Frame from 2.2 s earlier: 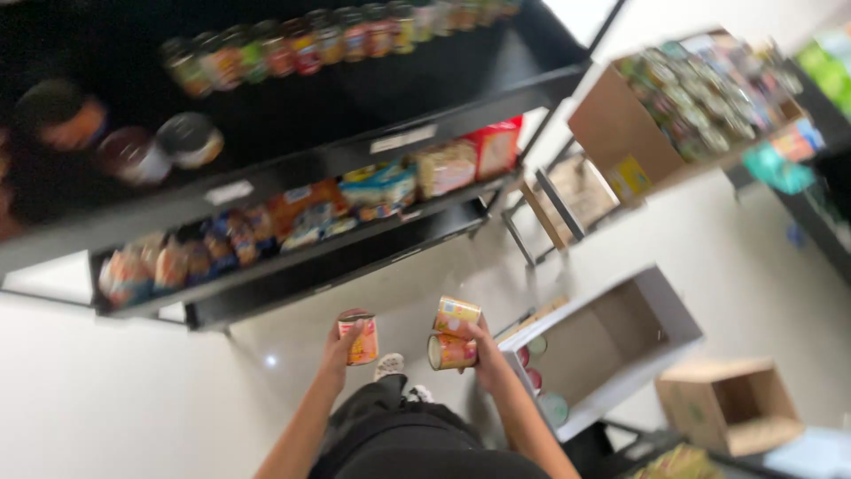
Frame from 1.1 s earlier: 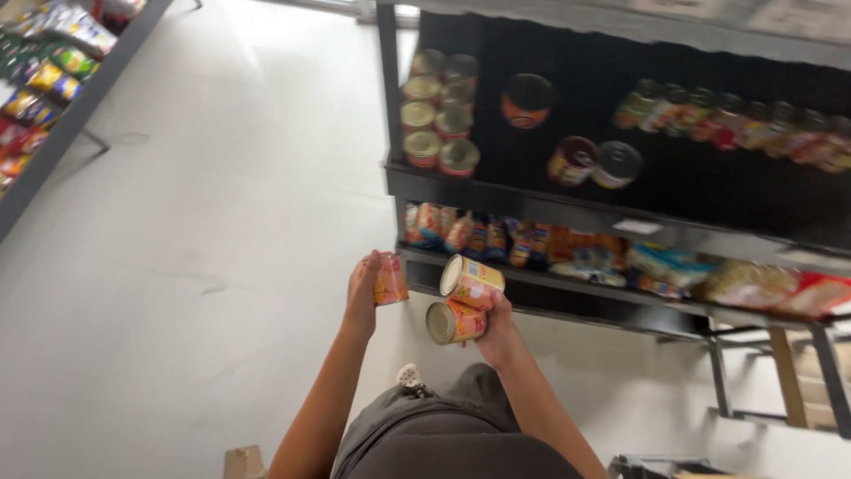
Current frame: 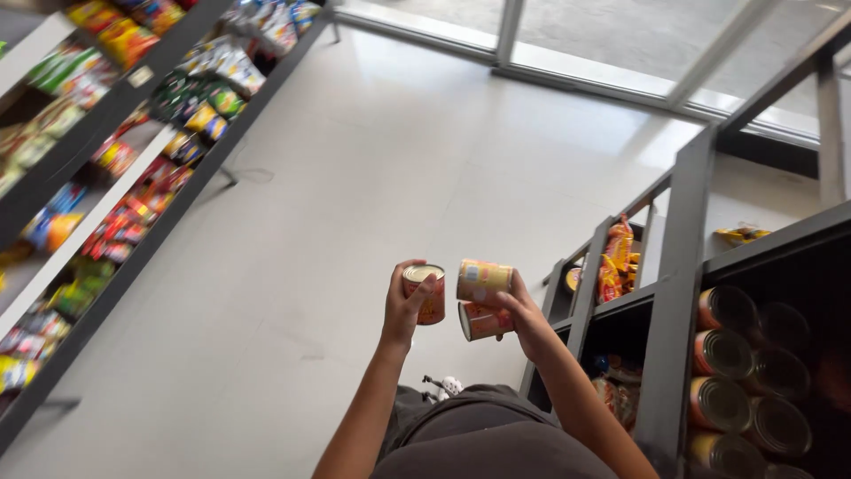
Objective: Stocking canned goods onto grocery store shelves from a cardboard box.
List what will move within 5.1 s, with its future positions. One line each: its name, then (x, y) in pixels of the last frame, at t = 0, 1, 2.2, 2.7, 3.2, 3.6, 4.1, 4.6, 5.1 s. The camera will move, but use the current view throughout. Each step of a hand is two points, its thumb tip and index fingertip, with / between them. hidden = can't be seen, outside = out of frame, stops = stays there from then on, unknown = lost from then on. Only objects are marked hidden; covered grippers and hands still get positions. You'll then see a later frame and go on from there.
orange and yellow labeled can: (424, 293) (661, 254) outside stops
orange and yellow labeled can: (485, 282) (640, 324) (719, 316) (722, 305) outside outside outside stops
orange and yellow labeled can: (485, 321) (595, 335) (647, 335) (660, 327) (685, 354) (716, 366) (757, 380) (733, 379) (805, 416)
left hand: (433, 278)/(425, 264) (648, 280)/(684, 245) (672, 327)/(727, 343) (698, 323)/(722, 326) (808, 393)/outside outside (713, 383)/(744, 379) (686, 378)/(741, 379) (724, 383)/(819, 379)
right hand: (498, 294)/(494, 270) (622, 344)/(637, 354) (695, 344)/(708, 356) (715, 327)/(733, 344) (709, 354)/(715, 378) (727, 366)/(740, 389) (811, 428)/(812, 440) (732, 387)/(756, 409) (779, 393)/(842, 464)

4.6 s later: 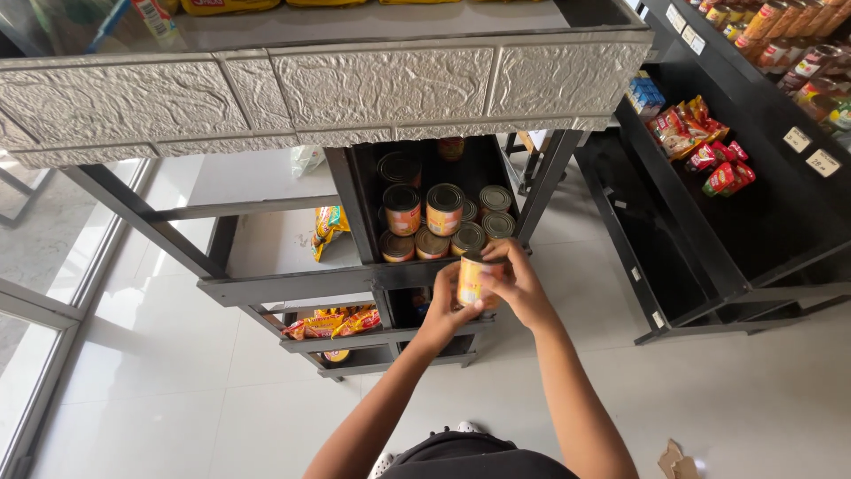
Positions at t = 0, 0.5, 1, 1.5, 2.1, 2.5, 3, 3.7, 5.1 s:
orange and yellow labeled can: (444, 209) (444, 209) (444, 209) (444, 209) (442, 227) (438, 231) stops
orange and yellow labeled can: (477, 279) (489, 240) (486, 206) (494, 202) (492, 208) (492, 208) (492, 208) (492, 208) (476, 220)
left hand: (482, 304)/(464, 266) (477, 280)/(458, 233) (442, 241)/(435, 200) (435, 217)/(433, 186) (413, 232)/(416, 221) (412, 228)/(413, 221) (415, 242)/(416, 223) (416, 243)/(416, 230) (439, 242)/(442, 221)
right hand: (481, 277)/(489, 260) (472, 249)/(507, 217) (471, 220)/(499, 189) (479, 231)/(488, 210) (448, 230)/(450, 230) (446, 233)/(445, 231) (448, 240)/(446, 235) (446, 239)/(443, 235) (482, 225)/(487, 219)

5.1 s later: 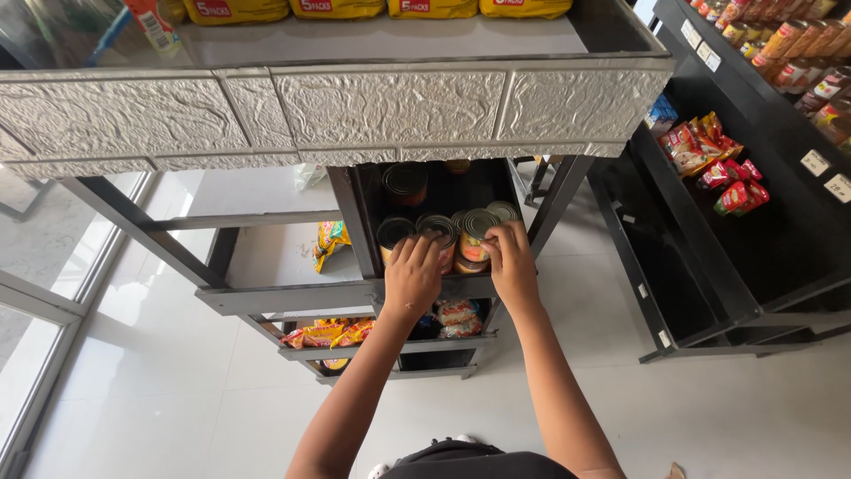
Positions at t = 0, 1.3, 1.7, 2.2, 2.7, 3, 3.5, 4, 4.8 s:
orange and yellow labeled can: (436, 239) (443, 229) (443, 229) (443, 229) (449, 218) (450, 211) (466, 216) (466, 216) hidden
orange and yellow labeled can: (479, 234) (477, 225) (477, 225) (489, 205) (491, 205) (490, 201) (502, 218) (502, 218) hidden
left hand: (440, 256)/(443, 236) (446, 288)/(447, 266) (446, 250)/(439, 230) (450, 224)/(442, 199) (456, 206)/(457, 201) (453, 211)/(456, 208) (473, 234)/(461, 219) (668, 260)/(668, 242) (668, 154)/(664, 139)
right hand: (484, 239)/(489, 234) (480, 295)/(486, 278) (491, 286)/(494, 271) (484, 228)/(507, 195) (482, 228)/(502, 196) (483, 233)/(505, 201) (538, 245)/(553, 218) (677, 252)/(688, 225) outside

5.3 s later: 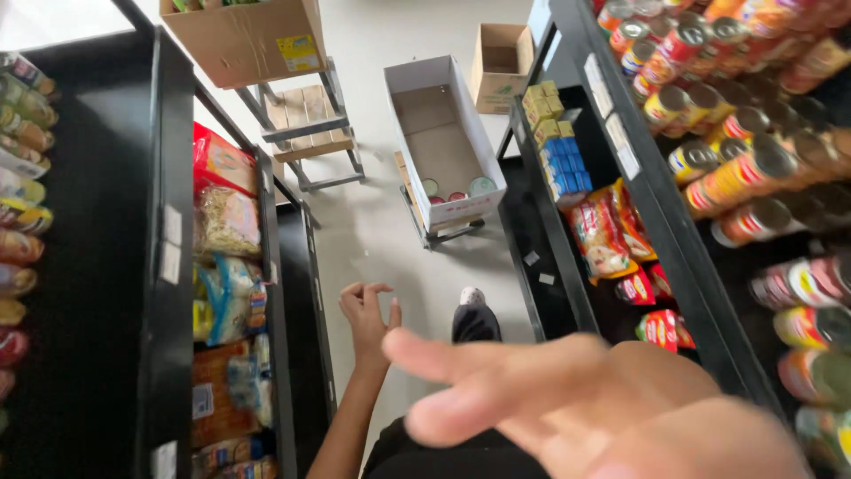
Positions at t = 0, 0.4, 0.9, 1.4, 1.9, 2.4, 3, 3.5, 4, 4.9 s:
short dark red can with white label panel: (457, 198) (457, 198) (457, 198) (457, 198) (457, 198) (457, 198) (457, 198) (457, 198) (421, 169) (368, 128)
small yellow pull-tab can: (429, 186) (429, 186) (429, 186) (429, 186) (429, 186) (330, 129) (347, 135) (354, 141) (358, 162) (358, 162)
left hand: (397, 303)/(388, 290) (381, 208)/(375, 195) (350, 158)/(346, 145) (308, 98)/(306, 87) (347, 129)/(350, 123) (339, 137)/(343, 137) (349, 131)/(348, 113) (359, 118)/(346, 94) (375, 142)/(374, 137) (376, 135)/(376, 134)
right hand: outside (438, 72)/(426, 75) outside outside (382, 112)/(381, 108) (391, 125)/(385, 117) (380, 123)/(378, 117) (385, 143)/(381, 113) (388, 140)/(387, 117) (387, 142)/(376, 118)

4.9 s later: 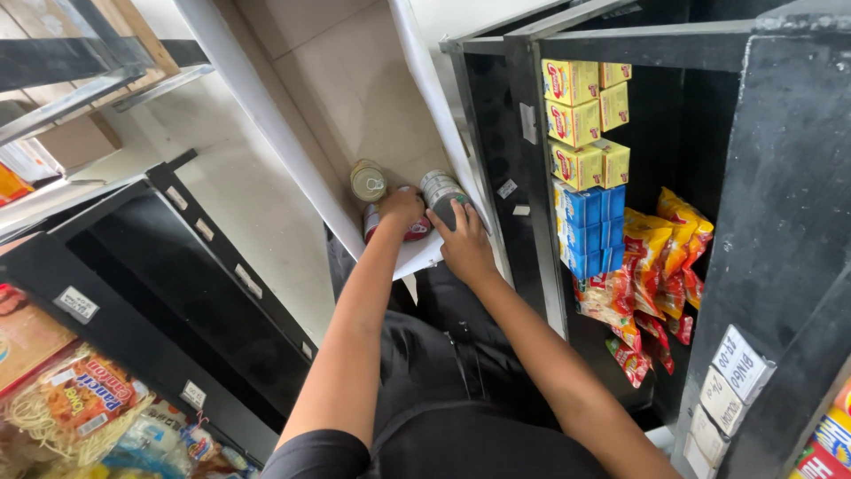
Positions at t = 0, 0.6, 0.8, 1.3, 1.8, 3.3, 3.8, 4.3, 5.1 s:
short dark red can with white label panel: (416, 224) (410, 210) (413, 214) (416, 244) (449, 241) outside outside outside outside
short red can with colorful label: (374, 222) (374, 222) (374, 222) (374, 222) (378, 227) outside outside outside outside
left hand: (419, 201)/(416, 191) (427, 235)/(416, 195) (414, 234)/(417, 201) (422, 246)/(408, 224) (398, 237)/(396, 215) outside outside outside outside
right hand: (450, 243)/(428, 210) (447, 236)/(439, 210) (448, 234)/(439, 211) (422, 264)/(415, 227) (450, 251)/(455, 218) outside outside outside outside

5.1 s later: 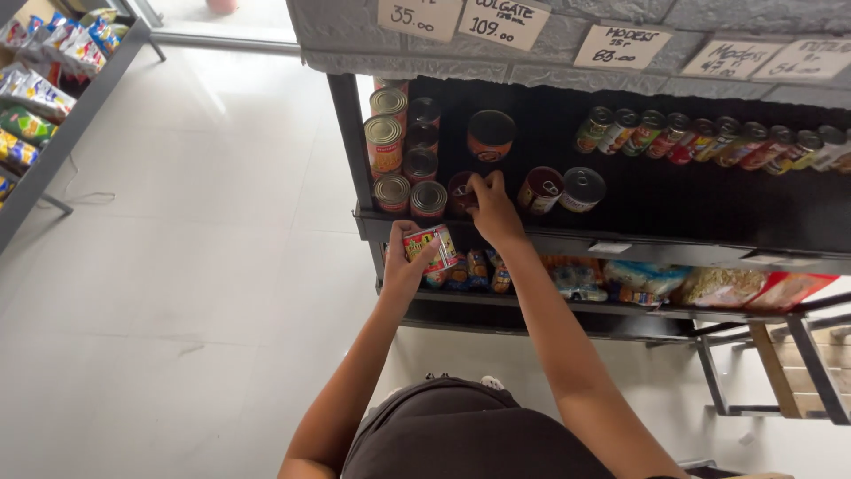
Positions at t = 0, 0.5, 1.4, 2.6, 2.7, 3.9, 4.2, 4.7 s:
short red can with colorful label: (431, 250) (426, 228) (431, 232) (508, 198) (502, 201) (426, 197) (419, 193) (418, 186)
wide orange can with dark lid: (491, 136) (482, 133) (462, 131) (458, 139) stops
short can with gray lid: (581, 189) (581, 189) (581, 189) (585, 187) (593, 187) (459, 123) (460, 109) (460, 109)
maroon pull-tab can: (540, 190) (540, 190) (540, 190) (540, 190) (540, 190) (540, 190) (529, 183) (510, 172)
left hand: (437, 240)/(420, 234) (430, 219)/(413, 209) (439, 222)/(418, 215) (531, 208)/(502, 192) (527, 212)/(497, 192) (453, 206)/(417, 186) (442, 207)/(412, 183) (444, 193)/(413, 183)
right hand: (473, 210)/(471, 187) (485, 156)/(479, 134) (477, 139)/(471, 126) (581, 198)/(598, 192) (587, 195)/(602, 192) (459, 132)/(464, 125) (499, 167)/(522, 140) (506, 176)/(521, 144)

